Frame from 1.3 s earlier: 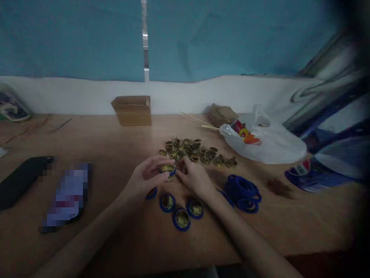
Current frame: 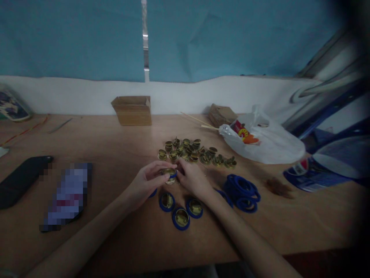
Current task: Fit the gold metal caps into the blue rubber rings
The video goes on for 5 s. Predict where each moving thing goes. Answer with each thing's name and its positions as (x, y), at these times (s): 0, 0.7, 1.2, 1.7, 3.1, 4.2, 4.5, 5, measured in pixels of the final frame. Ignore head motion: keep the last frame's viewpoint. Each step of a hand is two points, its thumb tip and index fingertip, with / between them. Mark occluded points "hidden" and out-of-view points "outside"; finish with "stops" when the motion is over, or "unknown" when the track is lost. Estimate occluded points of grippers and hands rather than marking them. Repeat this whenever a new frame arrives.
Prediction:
gold cap in blue rubber ring: (169, 175) (167, 171) (167, 171) (169, 174) (159, 162) (166, 172) stops
left hand: (172, 175)/(173, 168) (166, 171)/(167, 163) (166, 171)/(167, 163) (168, 173)/(170, 166) (161, 171)/(159, 156) (170, 181)/(170, 163) stops
right hand: (176, 171)/(174, 168) (176, 168)/(175, 170) (177, 166)/(179, 170) (175, 169)/(177, 171) (169, 164)/(172, 167) (172, 167)/(172, 167) stops

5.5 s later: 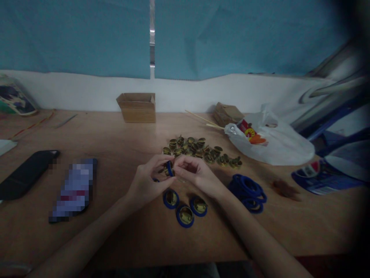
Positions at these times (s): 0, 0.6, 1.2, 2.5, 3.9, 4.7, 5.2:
left hand: (174, 178)/(173, 158) (172, 176)/(174, 154) (167, 171)/(175, 160) (169, 169)/(167, 154) (171, 174)/(175, 160) (167, 174)/(176, 163) (167, 175)/(176, 163)
right hand: (174, 169)/(176, 172) (173, 172)/(176, 175) (174, 173)/(168, 171) (181, 161)/(180, 164) (176, 173)/(179, 176) (175, 175)/(173, 179) (175, 176)/(172, 178)

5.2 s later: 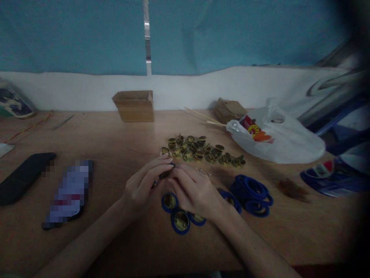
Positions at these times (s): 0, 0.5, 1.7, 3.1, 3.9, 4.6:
left hand: (164, 178)/(172, 166) (164, 179)/(172, 169) (167, 178)/(172, 170) (168, 178)/(167, 162) (172, 179)/(168, 163) (165, 174)/(170, 161)
right hand: (172, 179)/(169, 182) (172, 179)/(168, 180) (175, 180)/(169, 184) (173, 175)/(171, 177) (173, 164)/(176, 174) (167, 176)/(170, 178)

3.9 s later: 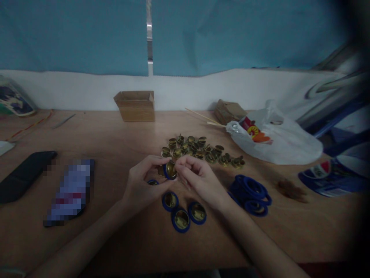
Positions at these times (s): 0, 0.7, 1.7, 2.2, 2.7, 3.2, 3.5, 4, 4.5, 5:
gold cap in blue rubber ring: (170, 170) (166, 169) (140, 163) (138, 161) stops
gold metal cap: (166, 152) (166, 152) (166, 152) (166, 152) (166, 152) (166, 160) (166, 164) (168, 166) (167, 160) (166, 160)
blue rubber ring: hidden hidden hidden hidden hidden (247, 166) (167, 164) (168, 164) (167, 160) (166, 159)
left hand: (172, 179)/(169, 162) (166, 173)/(172, 160) (148, 155)/(141, 149) (154, 162)/(157, 159) (172, 153)/(167, 151) (174, 164)/(167, 154) (172, 172)/(169, 158) (164, 167)/(167, 153) (163, 163)/(166, 151) (164, 164)/(165, 152)
right hand: (174, 163)/(177, 173) (169, 175)/(172, 177) (186, 161)/(184, 165) (188, 159)/(185, 162) (254, 173)/(252, 163) (238, 169)/(242, 152) (164, 173)/(161, 158) (171, 174)/(163, 153) (177, 159)/(172, 149) (175, 159)/(167, 156)

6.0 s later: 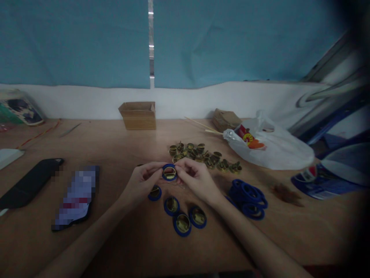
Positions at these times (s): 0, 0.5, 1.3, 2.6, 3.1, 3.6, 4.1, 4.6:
gold metal cap: (169, 173) (158, 161) (162, 167) (166, 167) (166, 169) (166, 169) (166, 173) (166, 174)
blue rubber ring: (169, 172) (159, 161) (163, 164) (166, 167) (165, 169) (167, 169) (168, 173) (167, 174)
left hand: (167, 169)/(171, 163) (155, 157)/(158, 158) (163, 163)/(163, 156) (168, 177)/(162, 156) (166, 176)/(165, 160) (164, 176)/(166, 161) (163, 177)/(170, 167) (162, 176)/(169, 167)
right hand: (175, 167)/(173, 172) (187, 165)/(187, 168) (177, 172)/(183, 170) (178, 162)/(184, 166) (179, 166)/(172, 168) (177, 162)/(175, 171) (173, 172)/(175, 174) (172, 174)/(174, 176)

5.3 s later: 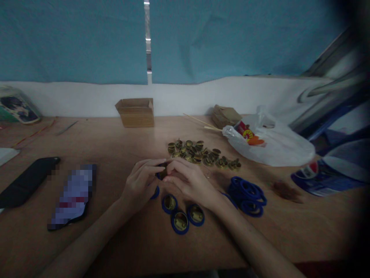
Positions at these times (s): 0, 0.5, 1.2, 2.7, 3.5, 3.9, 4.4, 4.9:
gold metal cap: (162, 170) (162, 173) (162, 176) (166, 178) (147, 157) (155, 165) hidden hidden
blue rubber ring: (161, 172) (161, 174) (162, 176) (166, 177) (149, 156) (156, 165) hidden hidden
left hand: (158, 174)/(164, 170) (158, 181)/(163, 172) (159, 185)/(159, 186) (165, 179)/(163, 167) (150, 161)/(147, 150) (152, 167)/(161, 160) (147, 166)/(157, 159) (150, 168)/(157, 167)
right hand: (165, 177)/(169, 179) (166, 181)/(161, 180) (167, 181)/(164, 185) (163, 174)/(172, 173) (181, 151)/(184, 158) (190, 152)/(191, 159) (236, 164)/(239, 160) (246, 182)/(250, 172)

